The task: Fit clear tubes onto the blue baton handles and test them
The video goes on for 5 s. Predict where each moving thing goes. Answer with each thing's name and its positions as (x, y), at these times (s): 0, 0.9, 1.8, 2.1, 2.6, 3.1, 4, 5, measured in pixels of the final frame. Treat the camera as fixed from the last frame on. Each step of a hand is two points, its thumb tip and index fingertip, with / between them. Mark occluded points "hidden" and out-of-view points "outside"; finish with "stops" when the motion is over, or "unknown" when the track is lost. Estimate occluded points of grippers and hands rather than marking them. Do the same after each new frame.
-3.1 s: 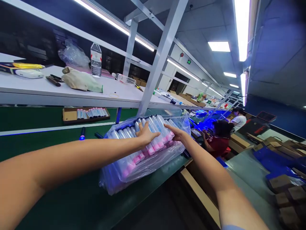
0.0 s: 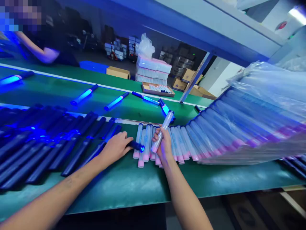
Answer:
clear tube with pink end: (162, 132) (163, 123) (148, 127) (144, 132) (157, 109) stops
blue baton handle: (134, 145) (137, 153) (132, 162) (132, 165) (123, 117) (123, 117) (123, 117) hidden
clear tube with pink end: hidden hidden hidden hidden hidden (151, 132) (170, 128) (165, 126)
blue baton handle: hidden hidden hidden hidden hidden (125, 128) (142, 156) (139, 159)
left hand: (133, 145)/(133, 141) (141, 153)/(141, 158) (138, 165)/(144, 157) (135, 168)/(143, 166) (126, 123)/(124, 118) (124, 129)/(119, 125) (146, 156)/(149, 147) (142, 159)/(148, 146)
right hand: (161, 127)/(161, 126) (164, 116)/(163, 117) (148, 127)/(147, 123) (137, 138)/(138, 133) (128, 136)/(132, 129) (146, 126)/(147, 123) (174, 119)/(169, 121) (155, 121)/(156, 122)

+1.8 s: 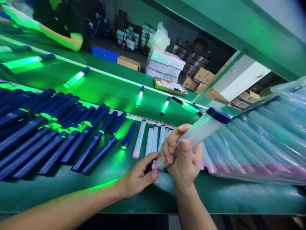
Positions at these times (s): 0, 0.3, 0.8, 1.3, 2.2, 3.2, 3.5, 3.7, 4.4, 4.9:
clear tube with pink end: (191, 139) (188, 146) (186, 112) (186, 112) (186, 112) (186, 112) (186, 112) (186, 112) hidden hidden
blue baton handle: (149, 168) (149, 171) (137, 113) (137, 113) (137, 113) hidden hidden hidden hidden hidden
clear tube with pink end: hidden hidden hidden (166, 133) (189, 133) (192, 133) (189, 139) (179, 138) (159, 107) (159, 107)
blue baton handle: hidden hidden hidden (142, 127) (155, 159) (154, 164) (147, 168) (146, 167) (143, 113) (143, 113)
clear tube with pink end: hidden hidden hidden hidden hidden hidden hidden hidden (150, 141) (193, 134)
blue baton handle: hidden hidden hidden hidden hidden hidden hidden hidden (128, 119) (166, 160)
left hand: (158, 174)/(162, 164) (155, 177)/(160, 174) (140, 121)/(138, 114) (142, 129)/(136, 123) (163, 162)/(164, 151) (161, 167)/(165, 151) (154, 170)/(159, 161) (155, 165)/(158, 160) (132, 118)/(129, 110) (156, 157)/(158, 151)
right hand: (190, 139)/(185, 131) (172, 149)/(172, 142) (141, 135)/(145, 127) (166, 128)/(164, 124) (202, 126)/(193, 126) (193, 130)/(189, 129) (171, 142)/(173, 143) (169, 140)/(169, 136) (142, 135)/(147, 121) (183, 124)/(180, 123)

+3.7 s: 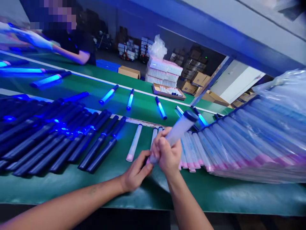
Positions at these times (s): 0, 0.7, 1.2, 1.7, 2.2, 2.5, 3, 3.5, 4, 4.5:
clear tube with pink end: (173, 135) (157, 110) (157, 110) (157, 110) hidden hidden hidden hidden hidden hidden
blue baton handle: (145, 164) (142, 116) (142, 116) (142, 116) (142, 116) hidden hidden hidden hidden hidden
clear tube with pink end: hidden (146, 138) (178, 129) (176, 129) (172, 130) (152, 120) (148, 86) (148, 98) stops
blue baton handle: hidden (127, 120) (156, 150) (151, 152) (137, 153) (131, 149) (142, 108) (149, 111) stops
clear tube with pink end: hidden hidden hidden hidden hidden hidden hidden hidden (161, 132) (182, 133)
blue baton handle: hidden hidden hidden hidden hidden hidden hidden (140, 130) (139, 138) (152, 155)
left hand: (152, 161)/(155, 157) (132, 120)/(130, 114) (154, 154)/(156, 150) (154, 155)/(154, 161) (149, 158)/(153, 150) (143, 153)/(150, 151) (145, 97)/(144, 99) (145, 118)/(145, 123) (143, 131)/(143, 132) (161, 154)/(160, 158)
right hand: (161, 136)/(162, 133) (142, 136)/(146, 123) (176, 123)/(174, 123) (177, 124)/(174, 124) (183, 124)/(178, 119) (157, 123)/(157, 119) (151, 114)/(153, 111) (140, 136)/(138, 130) (159, 128)/(158, 124) (187, 128)/(183, 127)

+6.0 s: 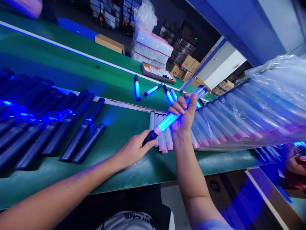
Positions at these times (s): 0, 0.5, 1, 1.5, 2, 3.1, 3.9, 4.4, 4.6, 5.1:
clear tube with pink end: (179, 111) (177, 109) (169, 117) (147, 85) (195, 101) stops
blue baton handle: (148, 139) (147, 138) (136, 143) (132, 120) (142, 104) (142, 104) (142, 104) (142, 104) (142, 104) hidden
clear tube with pink end: hidden hidden hidden hidden (172, 125) (160, 123) (186, 120) (187, 117) (188, 110) (173, 116)
blue baton handle: hidden hidden hidden hidden hidden (141, 128) (142, 148) (141, 152) (141, 146) (137, 148)
left hand: (156, 141)/(156, 136) (154, 140)/(154, 135) (146, 140)/(149, 139) (139, 98)/(140, 103) (113, 100)/(108, 97) (148, 131)/(144, 124) (156, 142)/(156, 145) (155, 144)/(157, 146) (153, 142)/(155, 141) (147, 151)/(149, 150)
right hand: (197, 91)/(188, 97) (192, 89)/(185, 96) (173, 105)/(168, 110) (157, 113)/(161, 104) (173, 115)/(172, 112) (149, 118)/(149, 115) (191, 110)/(188, 111) (190, 108)/(185, 107) (186, 102)/(182, 104) (156, 123)/(153, 125)

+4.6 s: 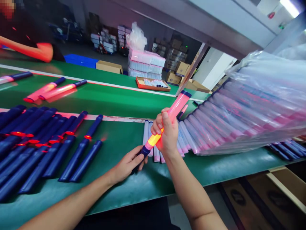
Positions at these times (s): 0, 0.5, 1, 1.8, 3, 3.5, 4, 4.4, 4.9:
clear tube with pink end: (167, 120) (142, 130) (154, 126) (130, 107) (142, 115) stops
blue baton handle: (139, 159) (134, 161) (140, 150) (121, 128) (124, 118) stops
clear tube with pink end: hidden hidden hidden (154, 125) (173, 127) (170, 125) (170, 136) (163, 132) (114, 96)
blue baton handle: hidden hidden hidden hidden (140, 167) (139, 168) (137, 166) (139, 161) (118, 109)
left hand: (145, 154)/(149, 153) (136, 165)/(141, 163) (144, 146)/(145, 150) (127, 124)/(125, 116) (147, 154)/(154, 160) (145, 156)/(151, 161) (145, 167)/(151, 162) (145, 158)/(146, 160) (98, 113)/(95, 108)
right hand: (164, 113)/(163, 114) (135, 138)/(133, 139) (149, 132)/(151, 124) (151, 125)/(151, 120) (169, 122)/(168, 124) (165, 122)/(162, 124) (164, 131)/(163, 121) (159, 125)/(158, 115) (118, 139)/(124, 126)

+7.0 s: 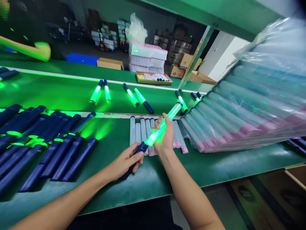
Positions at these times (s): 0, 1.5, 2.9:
clear tube with pink end: (164, 125) (145, 134) (117, 93)
blue baton handle: (134, 160) (125, 165) (122, 108)
left hand: (144, 152)/(145, 153) (130, 166)/(138, 164) (124, 134)/(128, 123)
right hand: (167, 116)/(164, 115) (121, 138)/(122, 128) (184, 124)/(182, 119)

